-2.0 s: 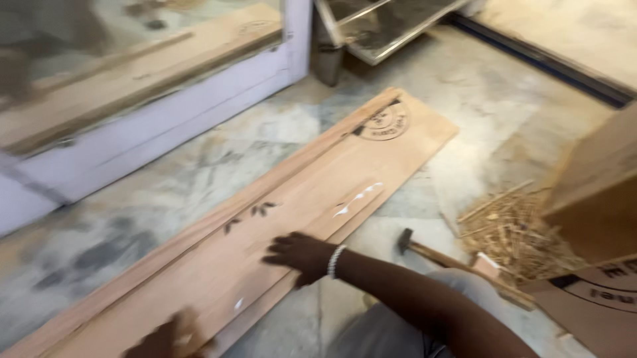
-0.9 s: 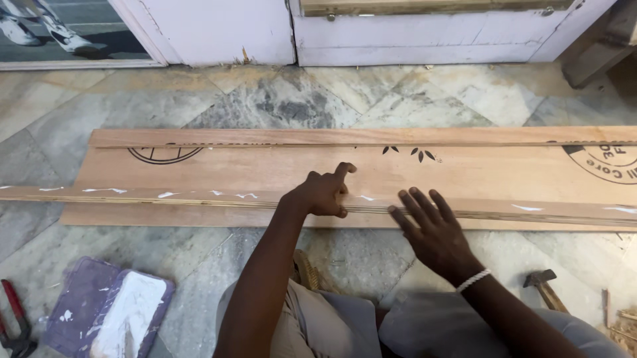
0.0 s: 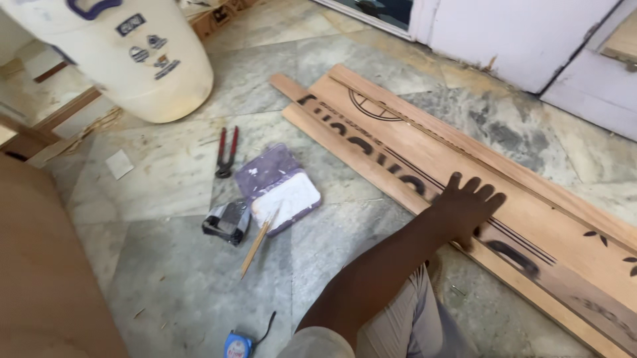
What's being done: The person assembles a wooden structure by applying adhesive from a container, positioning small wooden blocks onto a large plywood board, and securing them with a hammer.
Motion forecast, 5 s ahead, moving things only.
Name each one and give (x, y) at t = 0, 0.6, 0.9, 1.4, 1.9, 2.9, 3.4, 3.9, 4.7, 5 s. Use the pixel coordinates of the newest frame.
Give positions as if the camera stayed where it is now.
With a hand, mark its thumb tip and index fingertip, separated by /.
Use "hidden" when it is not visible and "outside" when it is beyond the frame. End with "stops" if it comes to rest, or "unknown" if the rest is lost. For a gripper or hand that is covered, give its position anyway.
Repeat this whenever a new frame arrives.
long plywood strip with black lettering: (498, 244) (520, 264) (536, 278) (538, 280) (559, 303) (518, 279) (554, 311) (558, 321) (532, 300) (555, 306)
left hand: (473, 251)/(506, 198) (497, 261)/(515, 245) (510, 274)/(526, 258) (501, 273)/(519, 255) (507, 254)/(512, 252) (458, 237)/(461, 229) (486, 255)/(487, 252) (488, 254)/(489, 250) (490, 225)/(481, 183) (377, 131)/(359, 124)

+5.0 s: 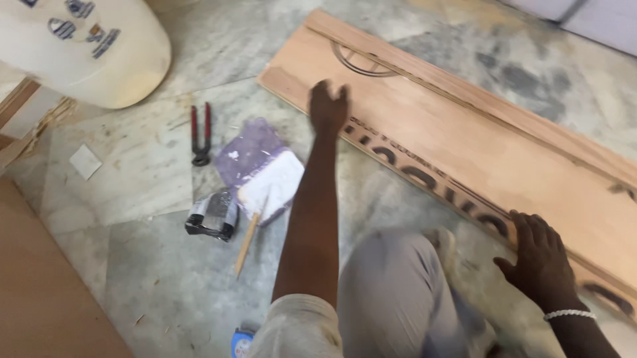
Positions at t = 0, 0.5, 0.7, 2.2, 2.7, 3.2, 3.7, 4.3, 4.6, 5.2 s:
large plywood board: (587, 214) (513, 142) (528, 130) outside outside outside outside stops
long plywood strip with black lettering: (557, 271) (523, 242) (531, 251) outside outside outside outside stops
left hand: (346, 86)/(324, 80) (239, 73)/(220, 79) (231, 84)/(222, 76) (390, 182)/(383, 177) (393, 179)/(387, 176) (429, 178)/(427, 166) (592, 353)/(590, 344) outside outside outside
right hand: (497, 258)/(513, 210) (427, 181)/(435, 146) (427, 171)/(438, 140) (449, 226)/(447, 201) (456, 223)/(451, 200) (505, 280)/(526, 245) outside/(596, 336) outside outside outside

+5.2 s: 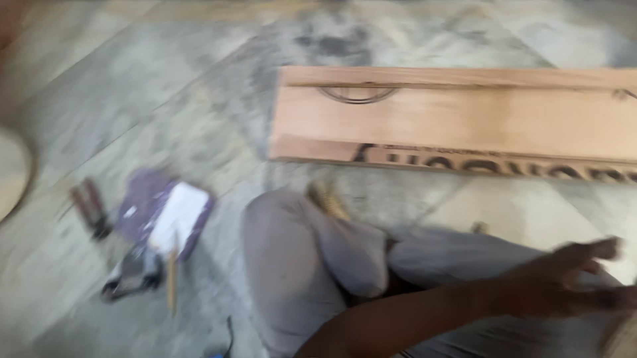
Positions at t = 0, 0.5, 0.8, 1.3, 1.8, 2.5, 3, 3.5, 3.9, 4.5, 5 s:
wooden-handled hammer: (467, 233) (370, 173) (385, 192) (385, 189) (397, 210) (426, 216) (387, 139) (344, 172) (345, 137) (316, 169) (319, 168)
small plywood block: hidden (251, 141) (234, 144) (248, 131) (235, 138) stops
left hand: (611, 296)/(598, 241) (253, 124)/(257, 132) (233, 129)/(236, 147) (242, 123)/(236, 127) (275, 142)/(261, 131) (358, 171)/(358, 169) (247, 63)/(248, 61) (271, 142)/(268, 139) (267, 145)/(266, 137) (273, 145)/(267, 141) (274, 147)/(268, 140)
right hand: (554, 257)/(562, 239) (353, 198)/(348, 194) (374, 234)/(381, 225) (373, 226)/(380, 217) (381, 239)/(378, 225) (419, 265)/(420, 240) (404, 170)/(375, 181) (337, 213)/(336, 212) (310, 192)/(314, 174) (298, 197)/(311, 188) (303, 200)/(316, 186)

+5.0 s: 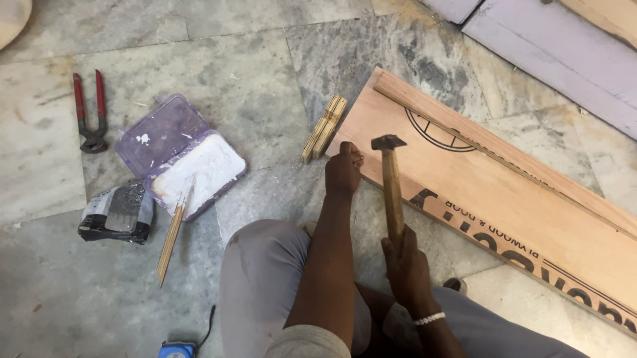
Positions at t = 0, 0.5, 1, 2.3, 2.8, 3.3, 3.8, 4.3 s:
wooden-handled hammer: (393, 204) (411, 226) (405, 208) (380, 205) (388, 204) (388, 206) (426, 187) (377, 209)
left hand: (356, 159)/(355, 150) (342, 167)/(347, 153) (337, 165)/(339, 159) (337, 161)/(339, 159) (337, 161)/(339, 157) (337, 162)/(338, 159) (335, 166)/(338, 159) (355, 168)/(349, 156)
right hand: (385, 243)/(398, 231) (398, 250)/(403, 248) (392, 234)/(396, 236) (377, 234)/(394, 220) (394, 225)/(402, 228) (397, 226)/(412, 212) (413, 224)/(428, 222) (365, 245)/(365, 235)

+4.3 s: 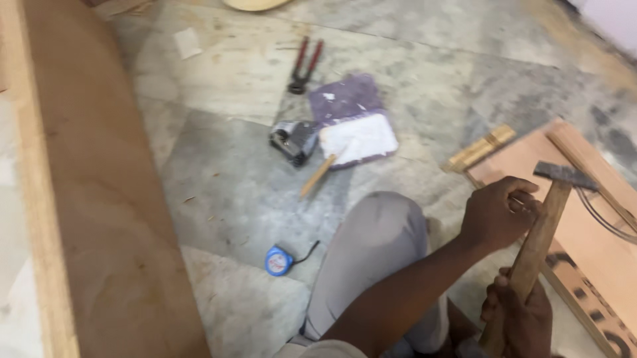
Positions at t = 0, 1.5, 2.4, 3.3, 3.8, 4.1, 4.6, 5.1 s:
wooden-handled hammer: (532, 254) (460, 284) (390, 238) (408, 233) (450, 242) (544, 288) (549, 331) (424, 247)
left hand: (532, 203)/(528, 191) (300, 159)/(288, 158) (307, 134)/(306, 135) (281, 135)/(279, 131) (350, 142)/(353, 134) (485, 228)/(490, 224) (494, 225)/(497, 213) (290, 171)/(292, 161)
right hand: (501, 279)/(503, 272) (443, 329)/(447, 320) (383, 292)/(394, 272) (390, 295)/(400, 274) (420, 297)/(431, 279) (485, 326)/(497, 314) (501, 354)/(510, 344) (406, 306)/(410, 281)

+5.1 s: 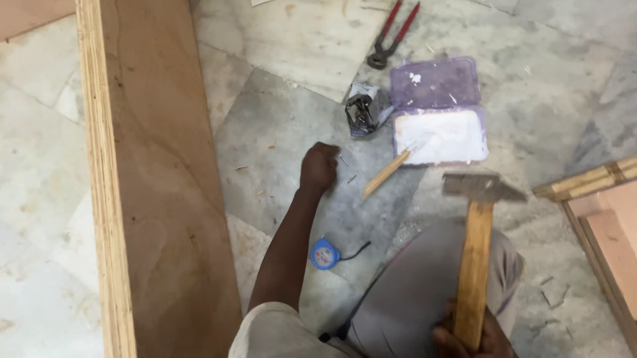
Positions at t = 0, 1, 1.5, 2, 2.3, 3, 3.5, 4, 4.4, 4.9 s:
wooden-handled hammer: (475, 268) (476, 258) (472, 261) (392, 196) (395, 192) (471, 239) outside outside outside outside
left hand: (330, 156)/(334, 145) (327, 153)/(324, 155) (336, 101)/(338, 101) (343, 110)/(338, 112) (342, 109)/(341, 114) (383, 134)/(381, 150) (612, 314)/(600, 308) (595, 346)/(590, 338) outside outside
right hand: (443, 330)/(452, 302) (430, 322)/(445, 300) (441, 319)/(445, 301) (365, 258)/(371, 241) (370, 252)/(373, 236) (434, 313)/(434, 287) outside outside outside outside

